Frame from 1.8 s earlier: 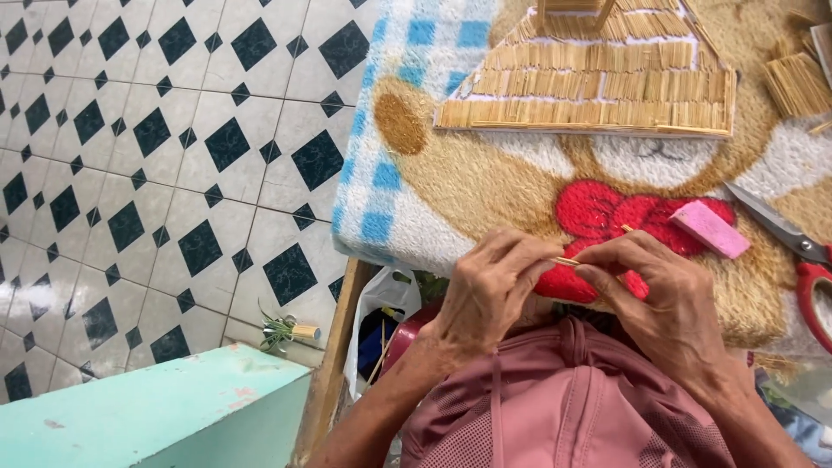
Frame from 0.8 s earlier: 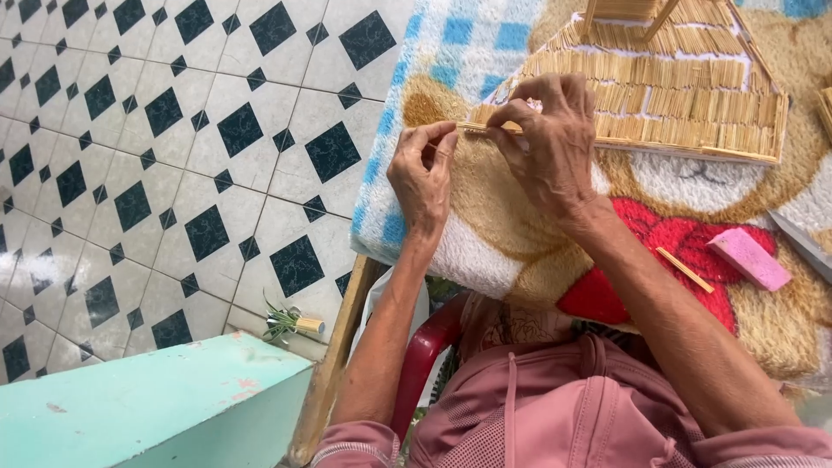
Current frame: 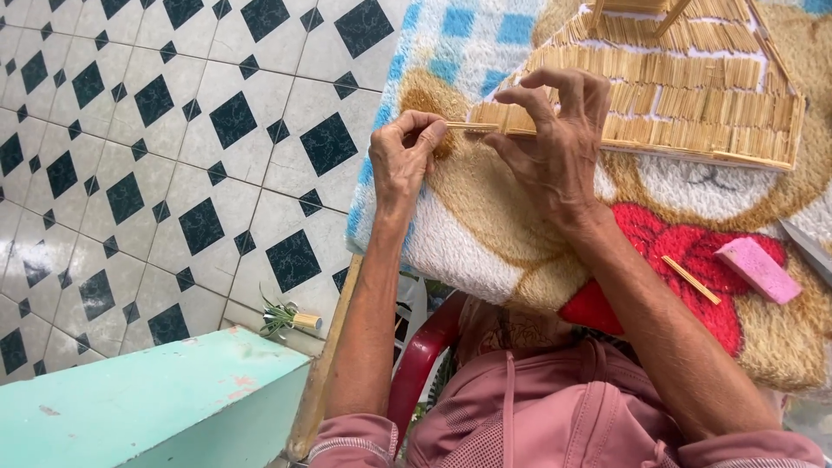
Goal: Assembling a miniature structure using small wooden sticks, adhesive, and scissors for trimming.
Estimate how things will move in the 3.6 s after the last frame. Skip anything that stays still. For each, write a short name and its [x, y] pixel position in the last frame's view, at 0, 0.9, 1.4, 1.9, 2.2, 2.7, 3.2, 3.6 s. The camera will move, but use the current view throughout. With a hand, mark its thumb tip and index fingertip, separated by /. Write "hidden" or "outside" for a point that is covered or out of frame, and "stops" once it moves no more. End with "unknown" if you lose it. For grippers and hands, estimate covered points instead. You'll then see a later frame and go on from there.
left hand: [445, 124]/[445, 125] [451, 117]/[451, 127] [456, 110]/[450, 114] [455, 115]/[451, 123] [451, 110]/[447, 117] stops
right hand: [474, 134]/[504, 94] [476, 137]/[504, 90] [494, 121]/[515, 90] [546, 103]/[559, 93] outside outside outside outside

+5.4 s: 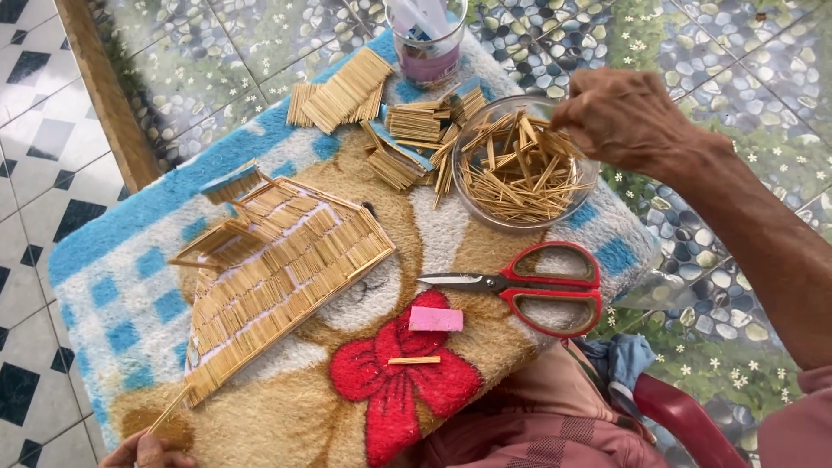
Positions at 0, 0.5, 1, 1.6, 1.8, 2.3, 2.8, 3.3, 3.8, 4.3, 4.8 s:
small bunch of wooden sticks: hidden hidden [127, 424] [490, 142] [490, 140] [446, 239] [379, 394] [373, 426] [372, 441] [370, 461] [360, 434]
right hand: [560, 125]/[556, 130] [548, 107]/[564, 111] [545, 111]/[556, 111] [566, 139]/[573, 133] [563, 166]/[568, 156] [525, 237]/[534, 207] [406, 405]/[393, 368] [402, 427]/[403, 422] [400, 434]/[398, 428] [423, 413]/[411, 402] [543, 316]/[531, 273]

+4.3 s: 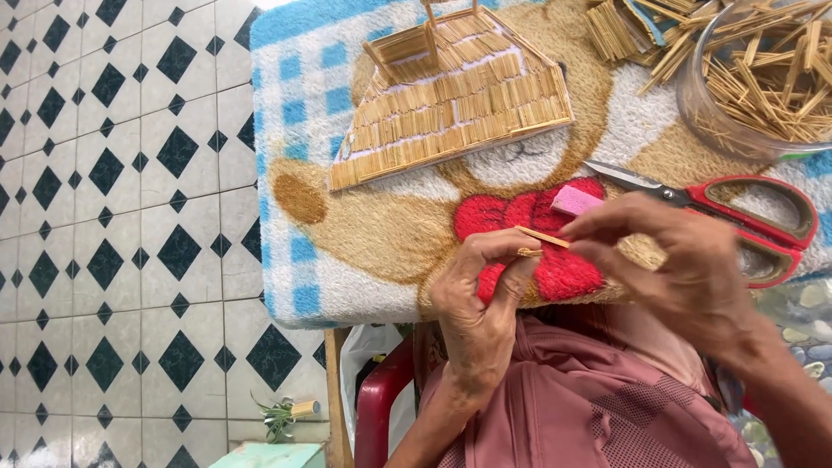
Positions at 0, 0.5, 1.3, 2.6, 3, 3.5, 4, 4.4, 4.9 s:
small bunch of wooden sticks: [529, 252] [504, 244] [491, 249] [490, 253] [493, 252] [498, 256] [531, 268] [533, 265] [522, 254]
red-handled scissors: [689, 200] [688, 203] [633, 285] [620, 296] [620, 299] [709, 209] stops
left hand: [535, 255]/[532, 247] [498, 247]/[498, 244] [480, 253]/[481, 240] [476, 253]/[472, 243] [478, 255]/[472, 243] [478, 248]/[473, 244] [526, 263]/[519, 258] [544, 277]/[528, 261] [517, 258]/[512, 247]
right hand: [575, 252]/[570, 236] [713, 247]/[727, 197] [654, 345]/[656, 268] [639, 338]/[646, 291] [635, 338]/[640, 295] [713, 241]/[740, 211] [552, 282]/[556, 278] [566, 270]/[564, 273] [624, 190]/[631, 193]

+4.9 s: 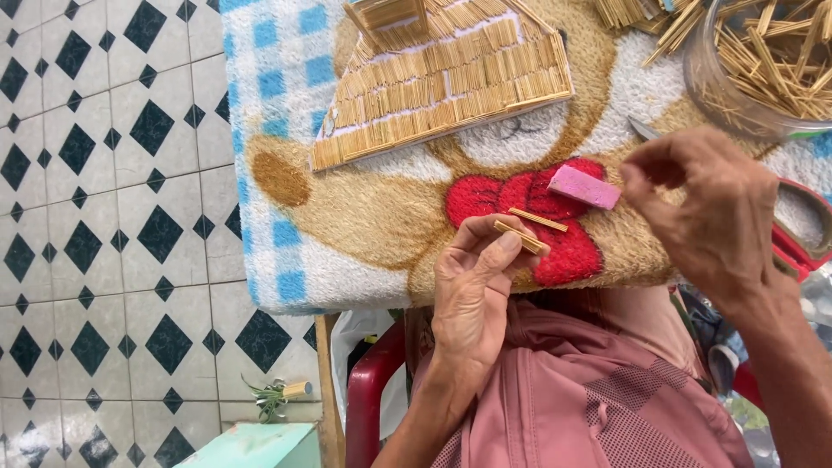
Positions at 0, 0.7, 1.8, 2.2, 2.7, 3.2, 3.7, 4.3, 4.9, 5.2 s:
small bunch of wooden sticks: [520, 237] [538, 235] [536, 249] [532, 251] [477, 259] [316, 188] [319, 170] stops
left hand: [515, 241]/[509, 229] [546, 241]/[543, 226] [538, 251]/[535, 235] [544, 257]/[533, 248] [486, 265]/[483, 252] [312, 190]/[310, 192] [317, 171]/[314, 171] [314, 170]/[312, 170] [314, 172]/[315, 169] [315, 175]/[312, 161]
right hand: [630, 166]/[637, 170] [561, 243]/[561, 241] [646, 188]/[656, 190] [562, 257]/[557, 251] [498, 264]/[491, 255] [410, 231]/[396, 208] [415, 227]/[405, 222] stops

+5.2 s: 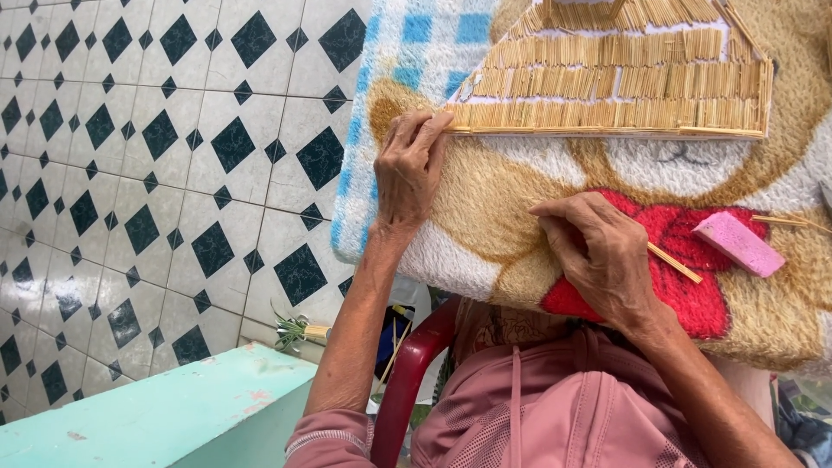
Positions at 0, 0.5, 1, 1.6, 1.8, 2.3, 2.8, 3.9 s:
left hand: [446, 133]/[450, 118] [445, 161]/[453, 120] stops

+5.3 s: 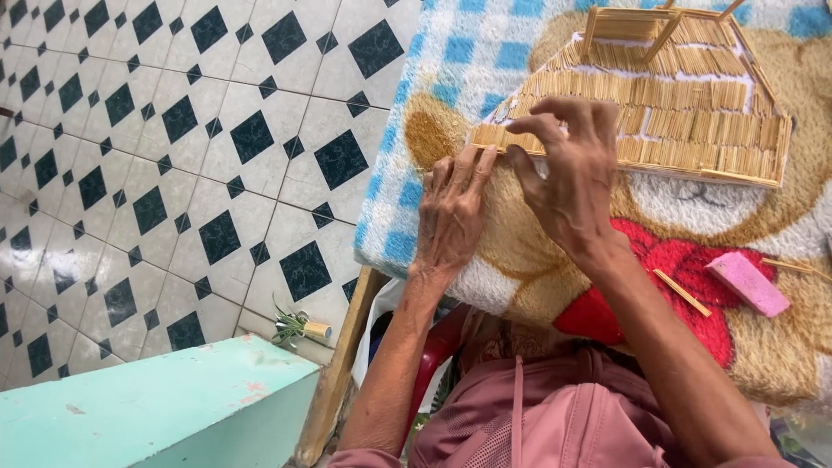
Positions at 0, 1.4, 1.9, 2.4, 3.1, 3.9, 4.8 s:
left hand: [471, 182]/[495, 144] [458, 170]/[466, 137] [462, 169]/[467, 139] [463, 172]/[468, 139] [461, 177]/[468, 141] [464, 168]/[464, 142] [464, 177]/[480, 142]
right hand: [520, 146]/[519, 132] [493, 146]/[500, 142] [493, 142]/[503, 141] [492, 143]/[502, 141] [487, 145]/[498, 144] [486, 144]/[500, 142] [541, 137]/[527, 116]

